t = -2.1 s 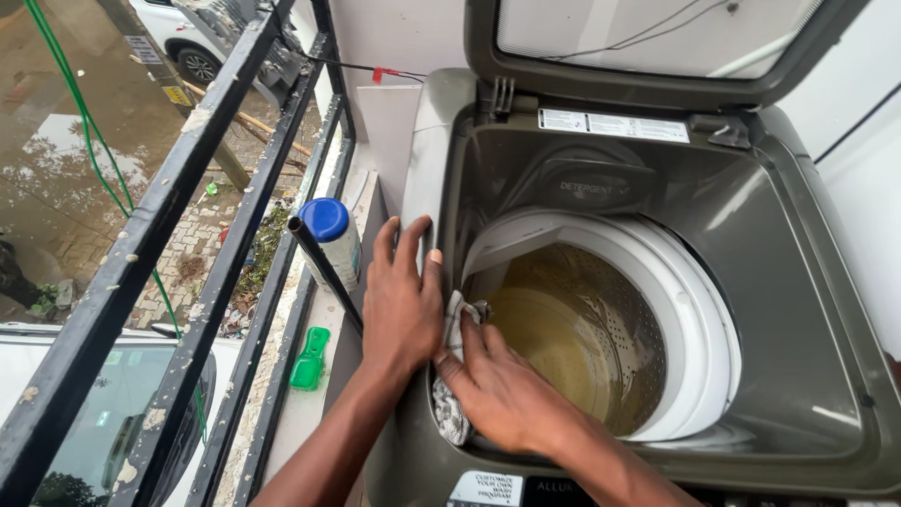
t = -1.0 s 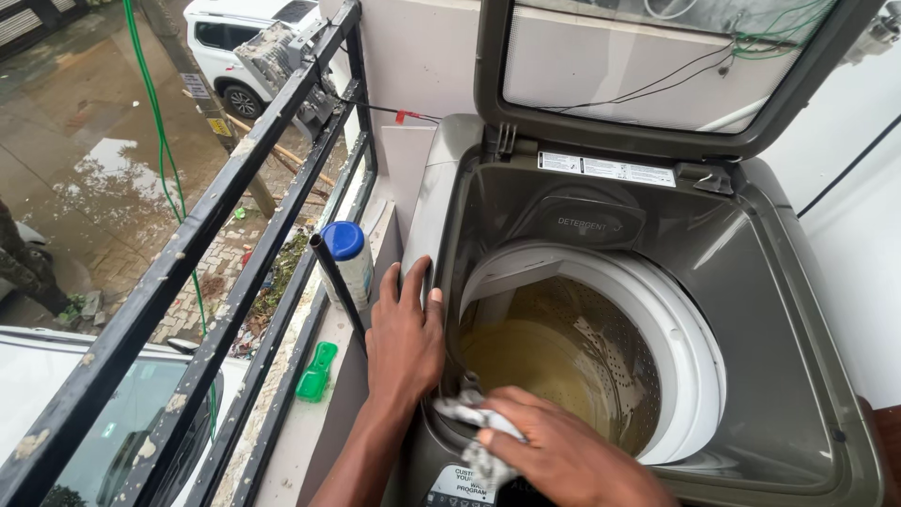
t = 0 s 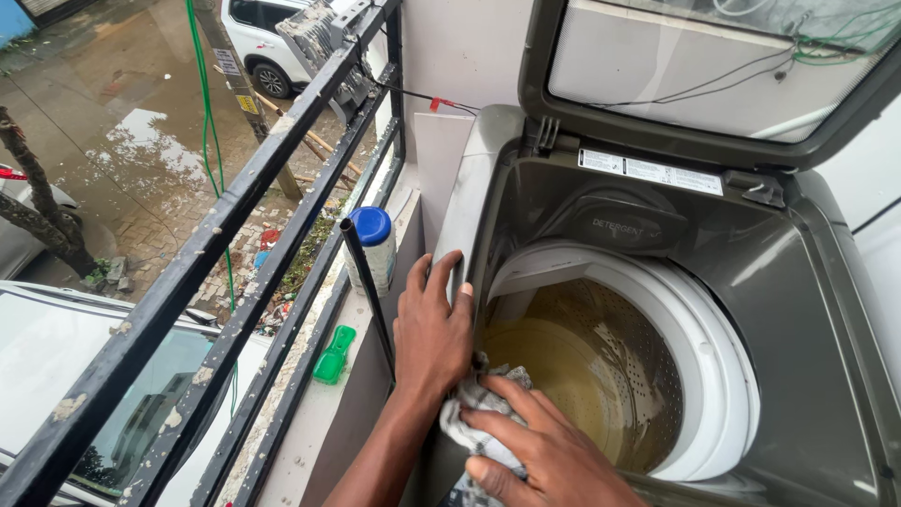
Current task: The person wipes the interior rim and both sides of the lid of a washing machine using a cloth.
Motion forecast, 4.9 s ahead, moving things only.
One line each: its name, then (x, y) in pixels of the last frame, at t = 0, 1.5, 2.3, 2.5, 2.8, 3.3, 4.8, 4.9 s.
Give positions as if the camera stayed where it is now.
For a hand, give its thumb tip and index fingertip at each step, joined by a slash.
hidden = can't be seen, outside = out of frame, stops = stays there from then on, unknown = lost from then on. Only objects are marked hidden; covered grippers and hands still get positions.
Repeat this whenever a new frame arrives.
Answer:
grey checked cloth: (483, 415) (564, 463) (814, 494) (790, 502) (659, 497) (511, 434) (681, 491) (631, 484)
left hand: (464, 289)/(453, 254) (495, 378)/(475, 345) (467, 392)/(479, 361) (468, 393)/(479, 359) (461, 400)/(475, 367) (466, 384)/(465, 354) (510, 331)/(474, 281) (514, 328)/(467, 280)
right hand: (477, 454)/(476, 419) (555, 502)/(548, 445) outside (767, 504)/(766, 485) (636, 491)/(646, 460) (506, 397)/(517, 404) (654, 457)/(658, 470) (613, 449)/(616, 466)

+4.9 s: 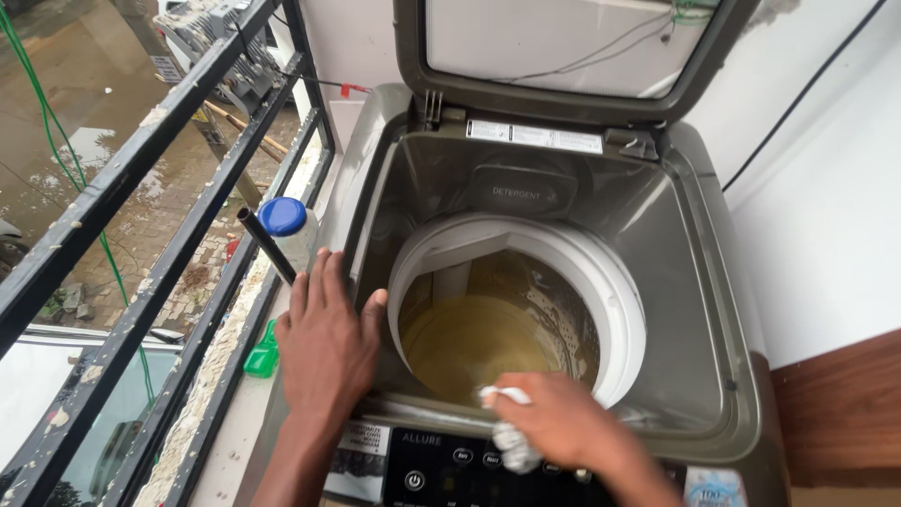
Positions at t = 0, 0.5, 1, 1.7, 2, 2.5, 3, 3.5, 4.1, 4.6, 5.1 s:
grey checked cloth: (510, 427) (391, 400) (583, 428) (678, 396) (645, 371) (631, 378) (658, 281) (631, 262) (621, 400) (699, 350) (673, 230)
left hand: (381, 293)/(334, 253) (366, 290)/(328, 262) (363, 293)/(331, 267) (565, 397)/(535, 364) (549, 393)/(526, 374) (543, 397)/(522, 389) (546, 397)/(521, 388) (554, 402)/(524, 396) (555, 398)/(532, 395) (704, 432)/(662, 375) (728, 428)/(667, 380)
right hand: (488, 396)/(501, 413) (381, 383)/(394, 382) (559, 402)/(572, 420) (681, 440)/(672, 426) (637, 417)/(626, 417) (649, 413)/(628, 412) (682, 315)/(647, 301) (653, 297)/(627, 290) (648, 435)/(632, 423) (705, 416)/(687, 372) (671, 279)/(656, 256)

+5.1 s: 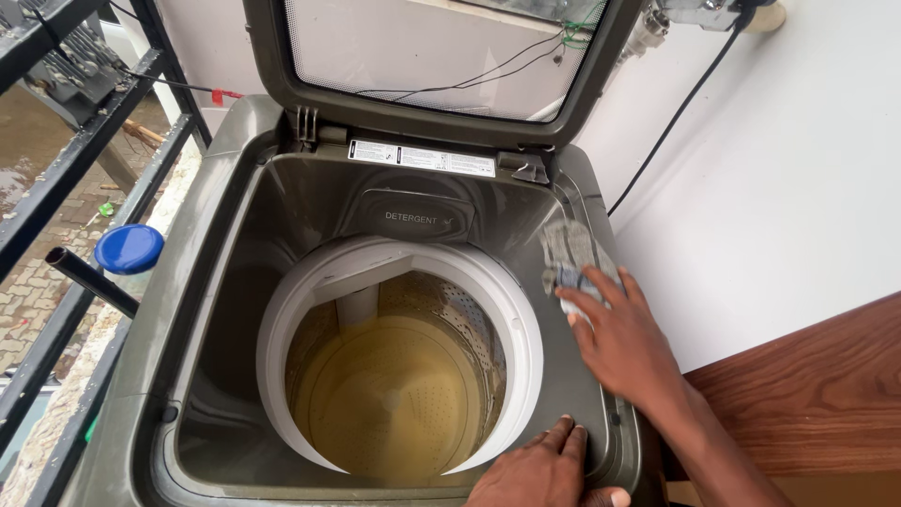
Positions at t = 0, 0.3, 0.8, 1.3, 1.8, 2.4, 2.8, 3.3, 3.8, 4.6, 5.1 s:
grey checked cloth: (574, 262) (570, 229) (603, 355) (582, 276) (558, 197) (617, 254) (637, 309) (594, 210) (583, 168) (655, 391) (648, 383)
left hand: (626, 486)/(572, 422) (613, 450)/(568, 404) (617, 367)/(557, 363) (612, 373)/(545, 353) (622, 394)/(567, 359) (615, 322)/(569, 313) (612, 315)/(569, 298) (607, 314)/(568, 298) (604, 315)/(566, 294) (607, 403)/(583, 341) (608, 477)/(580, 445)
right hand: (573, 315)/(559, 288) (571, 278)/(558, 259) (612, 450)/(592, 402) (577, 337)/(566, 305) (560, 238)/(549, 218) (628, 296)/(618, 273) (640, 344)/(637, 312) (589, 229)/(589, 194) (576, 181)/(571, 161) (655, 418)/(631, 379) (623, 371)/(635, 315)

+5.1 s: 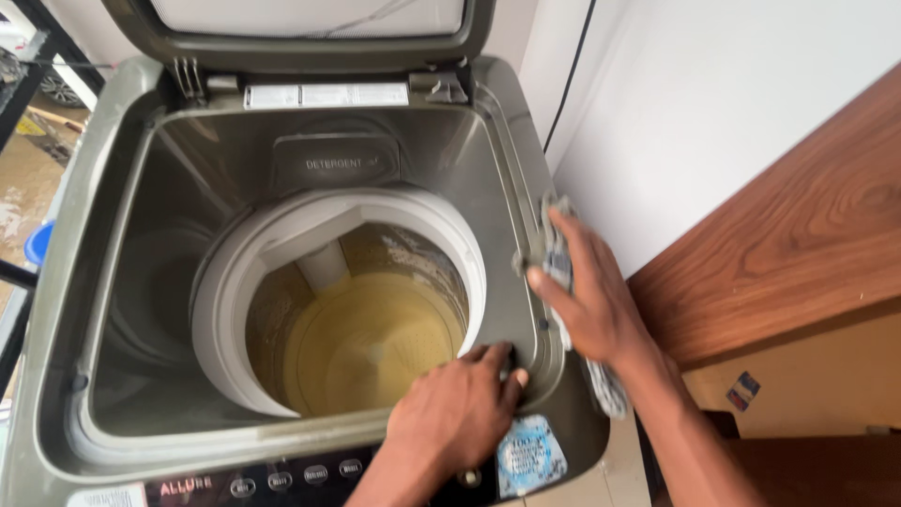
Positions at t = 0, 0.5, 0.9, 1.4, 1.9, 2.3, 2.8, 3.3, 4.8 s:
grey checked cloth: (563, 282) (578, 335) (599, 391) (466, 416) (288, 440) (340, 454) (156, 464) (68, 491) (459, 438)
left hand: (520, 373)/(503, 352) (520, 374)/(504, 362) (464, 435)/(446, 399) (363, 437)/(348, 419) (226, 483)/(232, 436) (20, 467)/(31, 407) outside outside (48, 487)/(23, 428)
right hand: (533, 273)/(549, 219) (560, 336)/(572, 281) (566, 433)/(595, 380) (414, 473)/(443, 411) (244, 506)/(262, 443) (280, 491)/(331, 426) outside/(131, 456) outside (402, 481)/(458, 421)

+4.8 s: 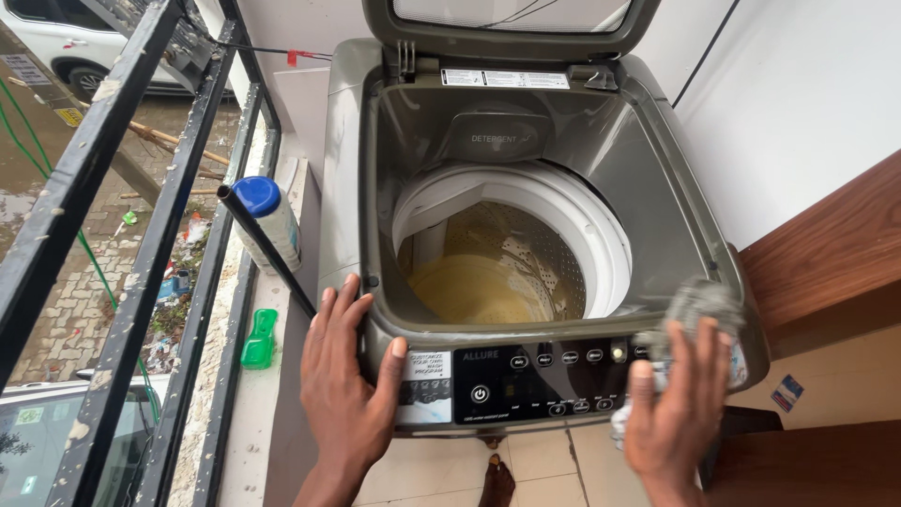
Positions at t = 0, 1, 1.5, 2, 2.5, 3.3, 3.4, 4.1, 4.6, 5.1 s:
grey checked cloth: (693, 331) (339, 321) (334, 193) (377, 145) (329, 166) (357, 113) (342, 131) (347, 52) (338, 48) (320, 95)
left hand: (400, 339)/(367, 297) (308, 351)/(284, 310) (389, 263)/(319, 240) (379, 264)/(341, 241) (342, 209)/(327, 192) (350, 186)/(328, 164) (352, 183)/(330, 162) (353, 187)/(325, 161) (351, 192)/(320, 162) (332, 165)/(309, 167)
right hand: (645, 364)/(678, 325) (351, 399)/(330, 348) (331, 236)/(319, 209) (348, 135)/(357, 99) (331, 185)/(320, 159) (344, 132)/(347, 103) (335, 150)/(334, 117) (350, 70)/(343, 45) (327, 78)/(329, 46) (324, 121)/(319, 112)

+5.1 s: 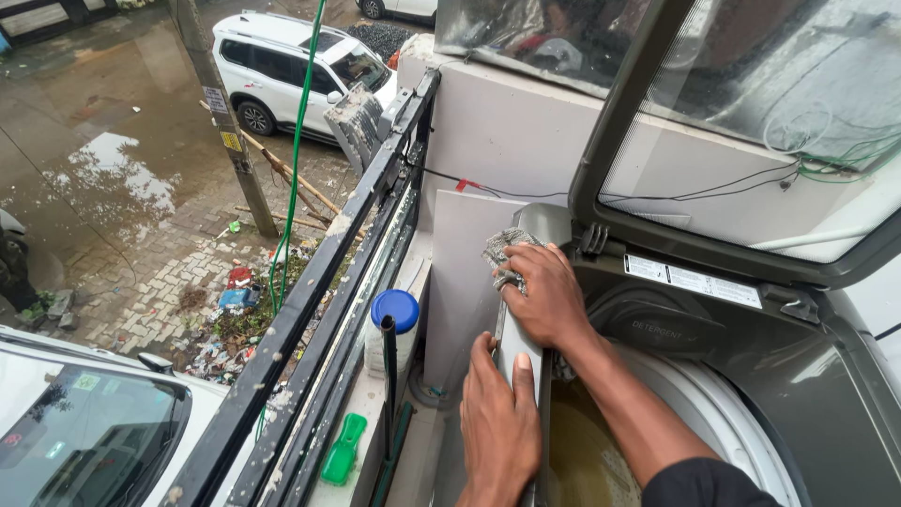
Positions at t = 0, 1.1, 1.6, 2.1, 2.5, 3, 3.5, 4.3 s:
grey checked cloth: (511, 261) (522, 289) (510, 293) (516, 270) (509, 373) (515, 331) (517, 353) (498, 385)
left hand: (520, 356)/(487, 338) (521, 352)/(494, 334) (507, 367)/(481, 350) (488, 367)/(482, 356) (465, 415)/(453, 393) outside/(468, 448) outside/(494, 439) outside
right hand: (508, 288)/(503, 274) (512, 324)/(515, 284) (516, 321)/(512, 284) (505, 305)/(508, 266) (510, 414)/(499, 372) (507, 381)/(487, 349) (508, 396)/(497, 364) (486, 438)/(482, 394)

